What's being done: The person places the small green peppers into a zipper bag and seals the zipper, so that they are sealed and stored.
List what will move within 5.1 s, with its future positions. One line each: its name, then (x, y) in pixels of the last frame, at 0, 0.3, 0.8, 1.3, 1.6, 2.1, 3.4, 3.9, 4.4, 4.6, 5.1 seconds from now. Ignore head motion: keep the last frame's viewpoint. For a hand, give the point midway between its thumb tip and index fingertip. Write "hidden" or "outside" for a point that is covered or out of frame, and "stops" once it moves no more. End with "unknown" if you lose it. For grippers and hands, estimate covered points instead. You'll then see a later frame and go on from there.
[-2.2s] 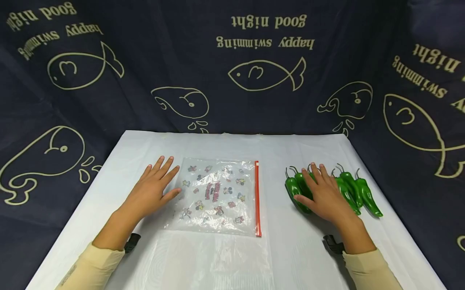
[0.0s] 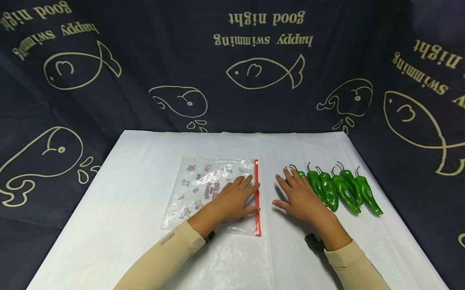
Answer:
left hand: (260, 197) (264, 196) (263, 197) (257, 197) (256, 198) (255, 199) (254, 200) (254, 189) (241, 183) (236, 182) (231, 179)

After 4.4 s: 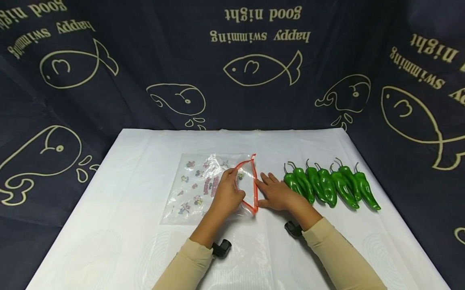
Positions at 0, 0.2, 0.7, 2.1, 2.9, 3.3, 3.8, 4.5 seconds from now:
small green pepper: (294, 186) (294, 186) (294, 186) (294, 186) (294, 186) (294, 186) (290, 187) (283, 186)
left hand: (239, 180) (234, 179) (229, 177) (230, 183) stops
right hand: (257, 192) (257, 192) (257, 192) (275, 178) (285, 181) (286, 183) (286, 184) (280, 183)

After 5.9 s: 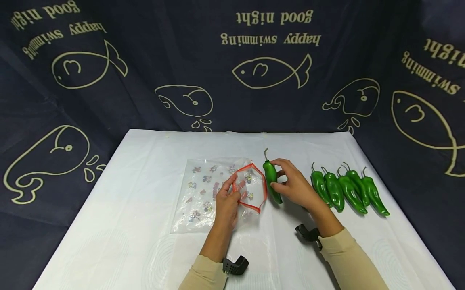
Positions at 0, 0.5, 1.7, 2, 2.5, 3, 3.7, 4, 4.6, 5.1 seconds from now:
small green pepper: (272, 181) (264, 177) (255, 188) (254, 190) (253, 192) (252, 195) (252, 197) stops
right hand: (271, 174) (265, 170) (256, 182) (255, 184) (253, 187) (252, 189) (251, 191) (250, 192) (258, 186) (283, 174)

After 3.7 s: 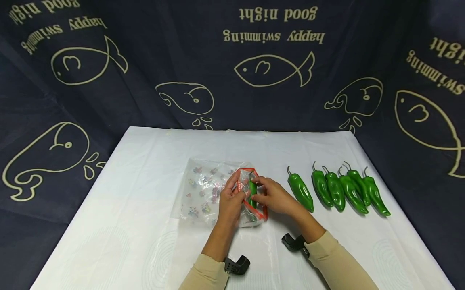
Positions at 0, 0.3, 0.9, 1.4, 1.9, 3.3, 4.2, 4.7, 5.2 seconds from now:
small green pepper: (253, 197) (251, 197) (250, 200) (250, 198) (249, 198) (248, 200) (247, 201) (248, 202) (247, 205)
small green pepper: (300, 191) (300, 191) (300, 191) (300, 191) (300, 192) (292, 188) (270, 180) (261, 184) (257, 189)
right hand: (252, 190) (251, 192) (259, 185) (284, 173) (297, 178) (291, 175) (274, 170) (265, 174) (260, 179)

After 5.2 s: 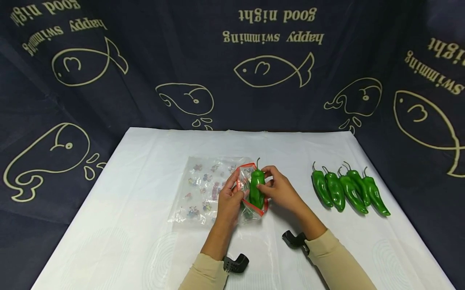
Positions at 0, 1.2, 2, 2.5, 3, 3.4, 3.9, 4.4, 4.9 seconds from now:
small green pepper: (256, 189) (253, 193) (252, 195) (251, 196) (252, 194) (248, 195) hidden hidden hidden
right hand: (260, 180) (254, 186) (251, 189) (248, 188) (255, 188) (253, 188) (252, 189) (259, 186) (302, 170)

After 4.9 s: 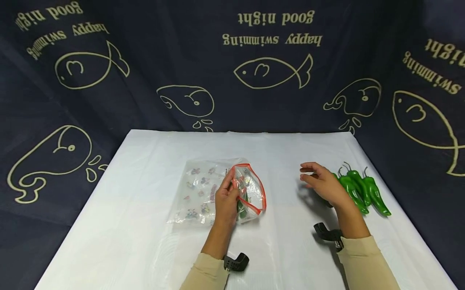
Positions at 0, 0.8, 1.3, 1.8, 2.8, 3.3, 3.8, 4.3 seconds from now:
small green pepper: (321, 188) (321, 187) (318, 188) (317, 187) (292, 179) (270, 179) (257, 184) (252, 190)
right hand: (302, 171) (320, 177) (317, 179) (315, 178) (295, 170) (274, 171) (259, 176) (254, 183)

